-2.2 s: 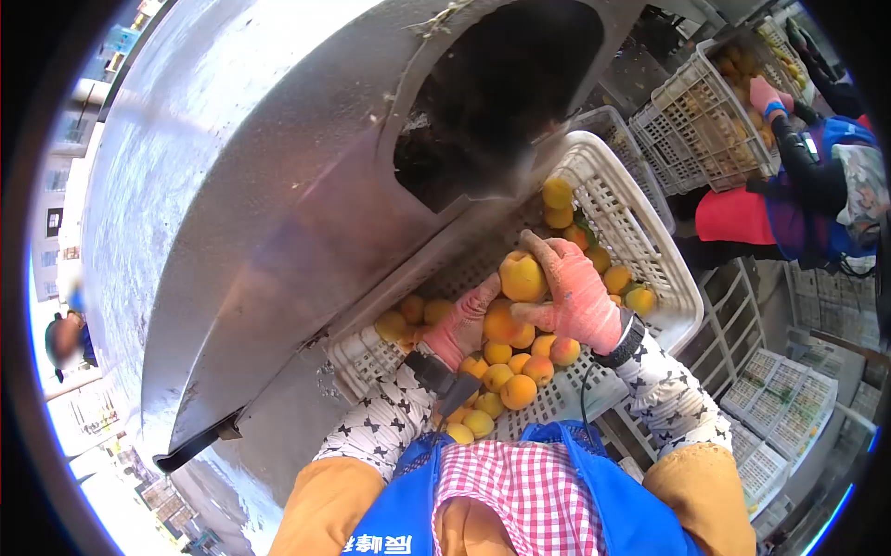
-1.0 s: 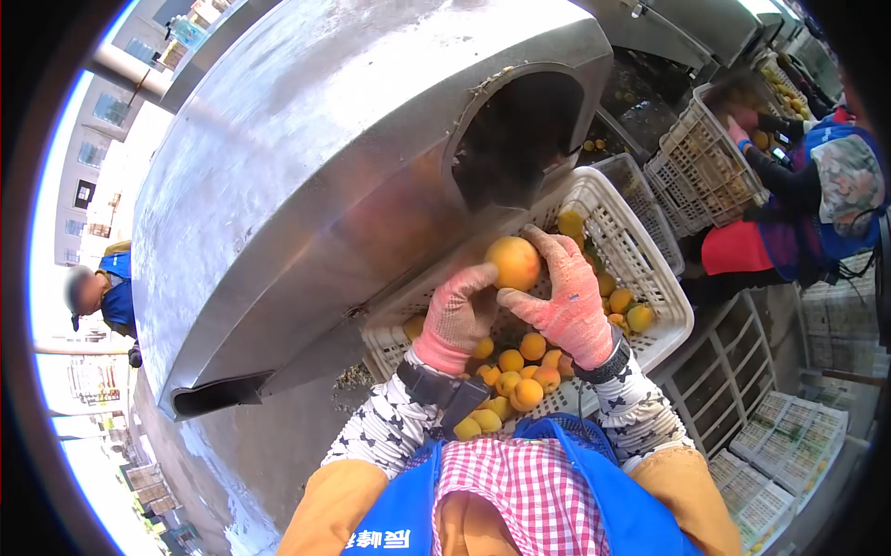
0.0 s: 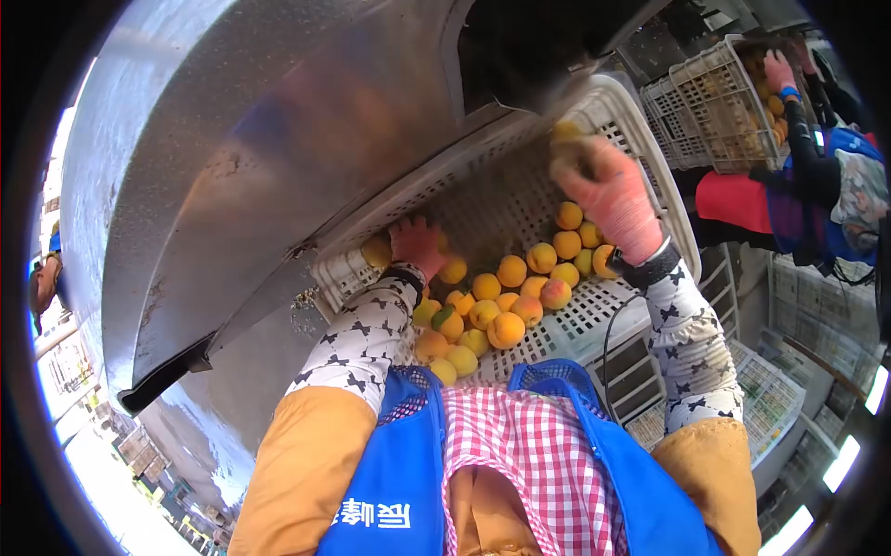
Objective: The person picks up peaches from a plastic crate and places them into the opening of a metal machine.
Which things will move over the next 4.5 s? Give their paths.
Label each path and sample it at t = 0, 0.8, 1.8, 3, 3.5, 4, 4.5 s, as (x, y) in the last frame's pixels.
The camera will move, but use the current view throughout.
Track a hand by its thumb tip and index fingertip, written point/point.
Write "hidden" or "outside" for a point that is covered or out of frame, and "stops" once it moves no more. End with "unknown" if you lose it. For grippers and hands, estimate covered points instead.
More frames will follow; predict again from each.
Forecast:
yellow peach: (567, 139) (588, 147) (511, 196) hidden hidden hidden hidden
golden peach: hidden hidden (454, 183) (527, 178) (556, 151) hidden hidden
orange peach: hidden hidden (485, 265) (480, 261) (509, 244) (468, 189) (518, 200)
left hand: (450, 256)/(431, 228) (453, 295)/(461, 259) (531, 242)/(486, 162) (487, 198)/(496, 132) (534, 177)/(515, 106) (463, 185)/(475, 166) (471, 121)/(536, 125)
right hand: (553, 174)/(556, 151) (571, 185)/(576, 97) (519, 225)/(535, 146) (528, 231)/(539, 119) (547, 198)/(579, 93) (482, 35)/outside (520, 254)/(509, 142)

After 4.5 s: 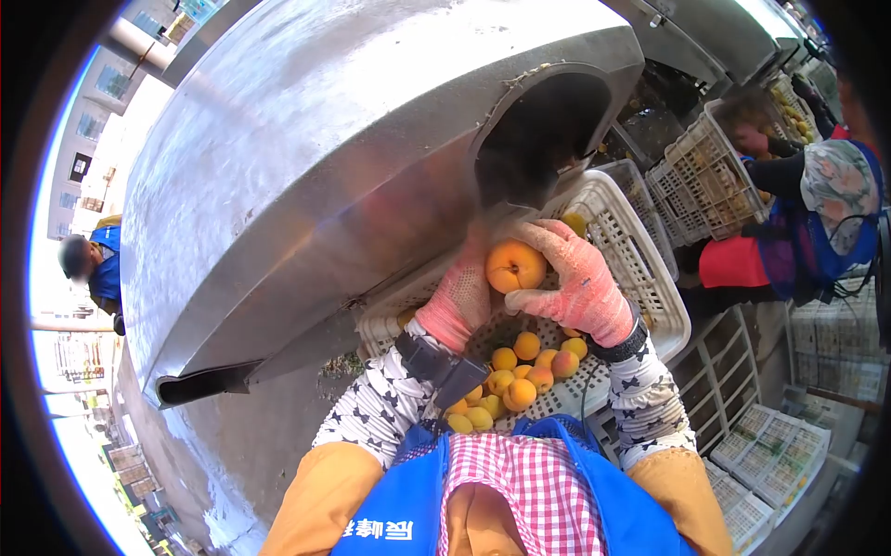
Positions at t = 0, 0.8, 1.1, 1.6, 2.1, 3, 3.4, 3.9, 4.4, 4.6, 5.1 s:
golden peach: hidden (553, 290) (550, 279) (543, 263) (556, 259) hidden hidden hidden hidden hidden hidden
yellow peach: hidden (505, 358) (506, 355) (510, 357) (509, 259) (489, 251) (559, 221) (509, 144) hidden hidden hidden
orange peach with leaf: hidden hidden hidden (494, 378) (512, 315) (486, 306) (511, 302) (488, 278) (521, 217) hidden hidden
left hand: (484, 214)/(530, 216) (511, 361)/(492, 345) (519, 361)/(497, 346) (517, 349)/(504, 351) (470, 239)/(532, 242) (448, 235)/(498, 241) (507, 239)/(533, 247) (468, 271)/(489, 267) (518, 264)/(512, 240) (489, 290)/(478, 282) (527, 326)/(502, 292)
right hand: (517, 304)/(508, 228) (575, 152)/(574, 130) (578, 333)/(566, 317) (568, 306)/(561, 252) (562, 276)/(562, 242) (527, 189)/(544, 138) (545, 248)/(567, 179) (492, 167)/(529, 131) (502, 247)/(543, 179) (493, 164)/(514, 132) (542, 315)/(546, 301)

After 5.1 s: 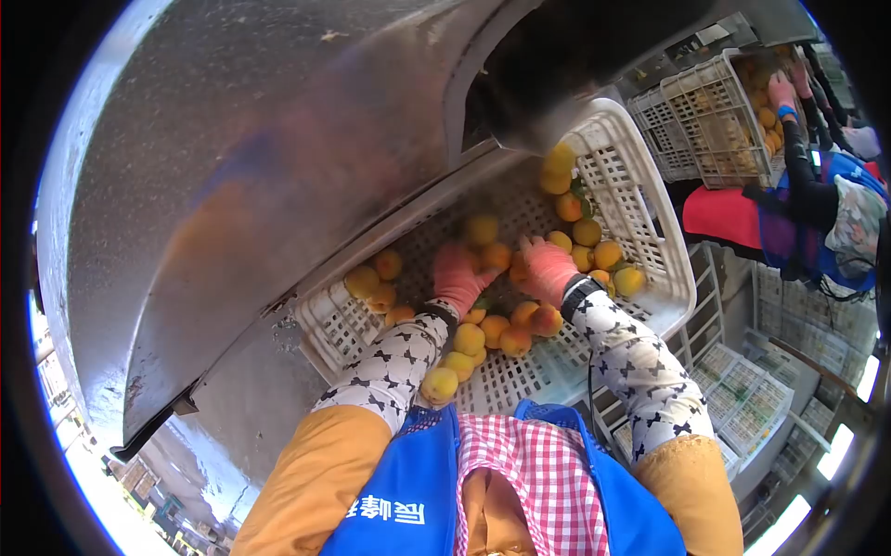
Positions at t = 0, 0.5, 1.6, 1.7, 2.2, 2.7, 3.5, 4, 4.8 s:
orange peach: (522, 271) (606, 160) hidden hidden hidden hidden hidden hidden hidden
golden peach: hidden hidden (548, 227) (571, 217) (551, 131) hidden hidden hidden hidden
yellow-green peach: (482, 229) (520, 232) (496, 290) (495, 292) (456, 297) (414, 329) (445, 303) (459, 263) (458, 253)
orange blushed peach: hidden hidden (470, 314) (471, 316) (441, 344) (431, 381) (473, 380) (472, 349) (463, 334)
red and yellow peach: hidden hidden hidden hidden hidden (458, 329) (552, 294) (586, 324) hidden
left hand: (501, 277)/(468, 236) (508, 276)/(528, 252) (502, 309)/(492, 277) (503, 311)/(482, 272) (453, 292)/(468, 285) (388, 337)/(449, 316) (353, 312)/(490, 269) (354, 253)/(489, 234) (412, 252)/(484, 237)
right hand: (521, 268)/(525, 250) (572, 210)/(644, 115) (549, 248)/(547, 206) (565, 247)/(570, 179) (567, 159)/(562, 70) (474, 85)/(509, 48) (573, 319)/(574, 222) (561, 365)/(597, 253) (534, 225)/(593, 64)

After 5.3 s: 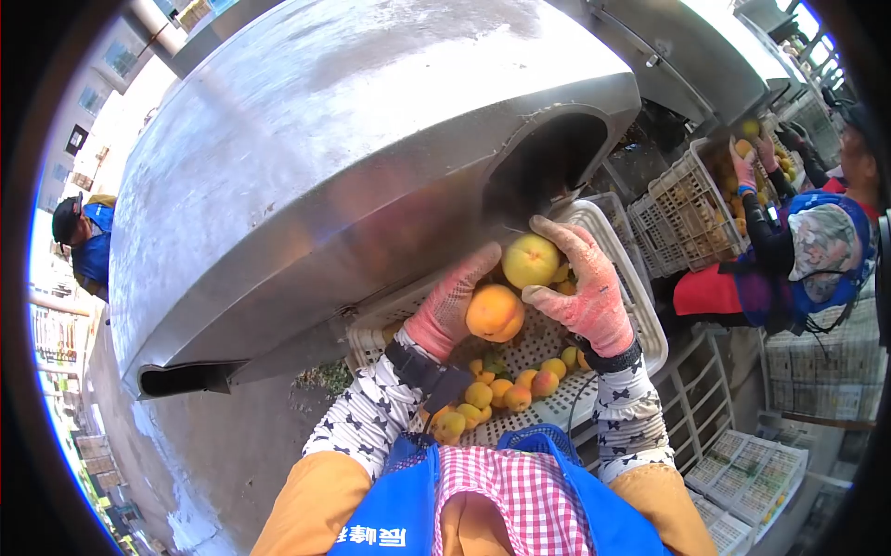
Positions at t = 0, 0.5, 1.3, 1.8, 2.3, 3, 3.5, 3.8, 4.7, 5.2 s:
orange blushed peach: (494, 313) (491, 286) hidden hidden hidden hidden hidden hidden hidden hidden
red-blushed peach: (544, 382) (544, 382) (544, 382) (535, 348) (548, 219) hidden hidden hidden hidden hidden
yellow peach: hidden hidden hidden hidden (559, 315) (536, 306) (519, 300) hidden hidden hidden
golden peach: hidden hidden hidden hidden (504, 374) (501, 329) (494, 272) (473, 270) (490, 261) (515, 184)
orange peach: hidden hidden hidden hidden hidden (491, 352) (511, 290) (504, 292) hidden hidden
left hand: (501, 254)/(527, 250) (508, 294)/(477, 242) (487, 408)/(504, 369) (480, 368)/(483, 348) (512, 414)/(522, 381) (497, 325)/(502, 334) (467, 268)/(513, 269) (439, 268)/(496, 263) (457, 264)/(488, 247) (502, 295)/(493, 285)
right hand: (526, 301)/(531, 226) (512, 203)/(543, 142) (554, 187)/(555, 178) (536, 361)/(532, 336) (537, 238)/(570, 190) (557, 383)/(555, 371) (518, 333)/(528, 273) (507, 202)/(540, 164) (526, 208)/(558, 153) (504, 201)/(523, 164)

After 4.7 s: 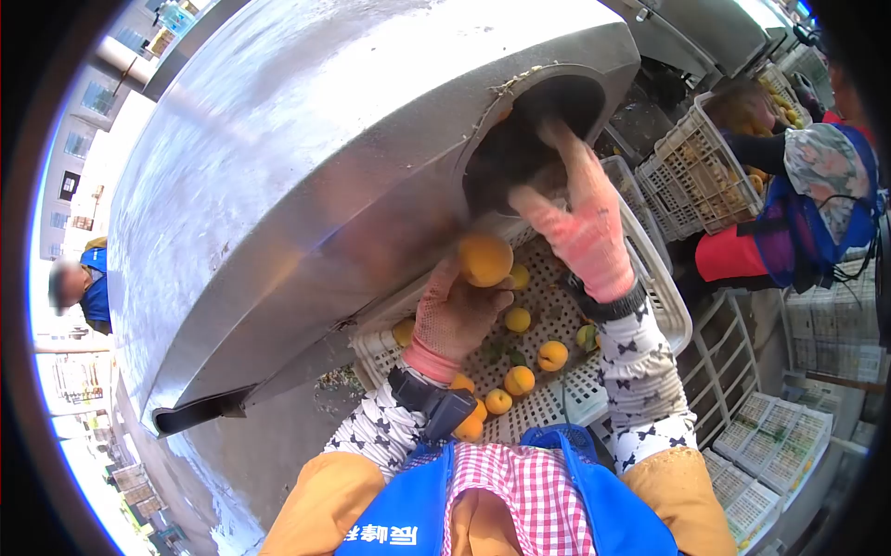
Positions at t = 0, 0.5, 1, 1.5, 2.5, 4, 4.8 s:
golden peach: (484, 259) (506, 165) hidden hidden hidden hidden hidden
yellow-green peach: (517, 320) (517, 320) (538, 302) (554, 287) (514, 192) hidden hidden
yellow-green peach: (518, 277) (518, 277) (518, 277) (504, 297) (460, 273) (517, 277) (527, 249)
orange peach: hidden hidden (520, 324) (511, 315) (491, 296) hidden hidden
left hand: (447, 267)/(481, 243) (509, 283)/(499, 271) (529, 324)/(514, 284) (496, 289)/(512, 293) (432, 277)/(476, 259) (476, 275)/(514, 234) (512, 278)/(512, 213)
right hand: (517, 196)/(547, 126) (496, 185)/(511, 141) (530, 268)/(541, 257) (557, 259)/(552, 279) (494, 193)/(513, 168) (512, 310)/(528, 231) (520, 284)/(531, 208)

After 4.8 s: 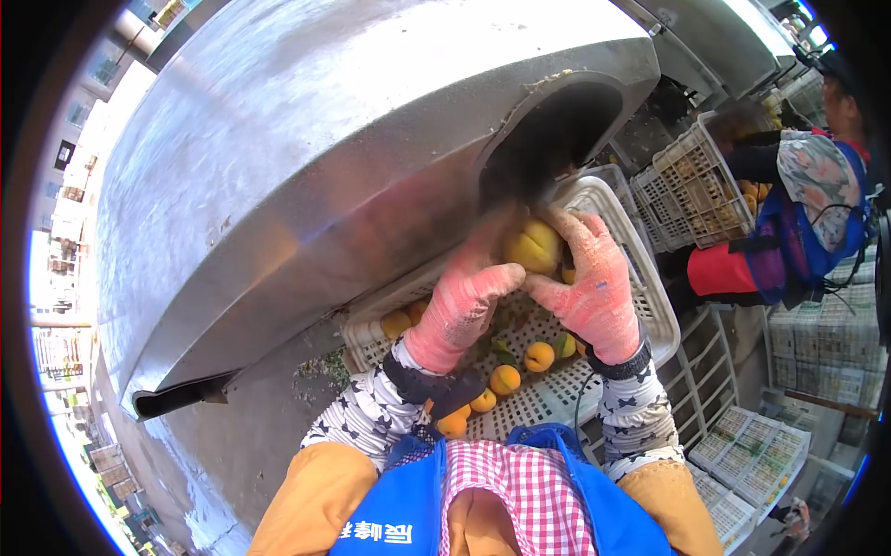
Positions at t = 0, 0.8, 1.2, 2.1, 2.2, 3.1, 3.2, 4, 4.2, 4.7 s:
golden creased peach: (539, 356) (534, 357) (547, 293) hidden hidden hidden hidden hidden hidden hidden
orange peach: (504, 379) (504, 376) (499, 393) (451, 280) (451, 274) (473, 259) (482, 262) hidden hidden hidden
golden peach: (482, 399) (482, 399) (476, 402) (500, 292) (504, 284) hidden hidden hidden hidden hidden
yellow peach: hidden hidden hidden (563, 345) (563, 345) (563, 345) (563, 345) (563, 345) (564, 334) (563, 272)
left hand: (521, 274)/(521, 210) (511, 392)/(499, 369) (518, 391)/(513, 399) (411, 269)/(480, 262) (399, 264)/(474, 251) (418, 247)/(464, 235) (417, 246)/(482, 238) (450, 415)/(455, 394) (435, 417)/(450, 398) (447, 409)/(448, 401)
right hand: (525, 282)/(542, 207) (541, 368)/(541, 359) (547, 325)/(545, 257) (523, 273)/(541, 207) (510, 324)/(523, 254) (512, 178)/(560, 111) (505, 288)/(514, 187) (556, 320)/(558, 308) (567, 355)/(569, 343) (573, 296)/(560, 254)

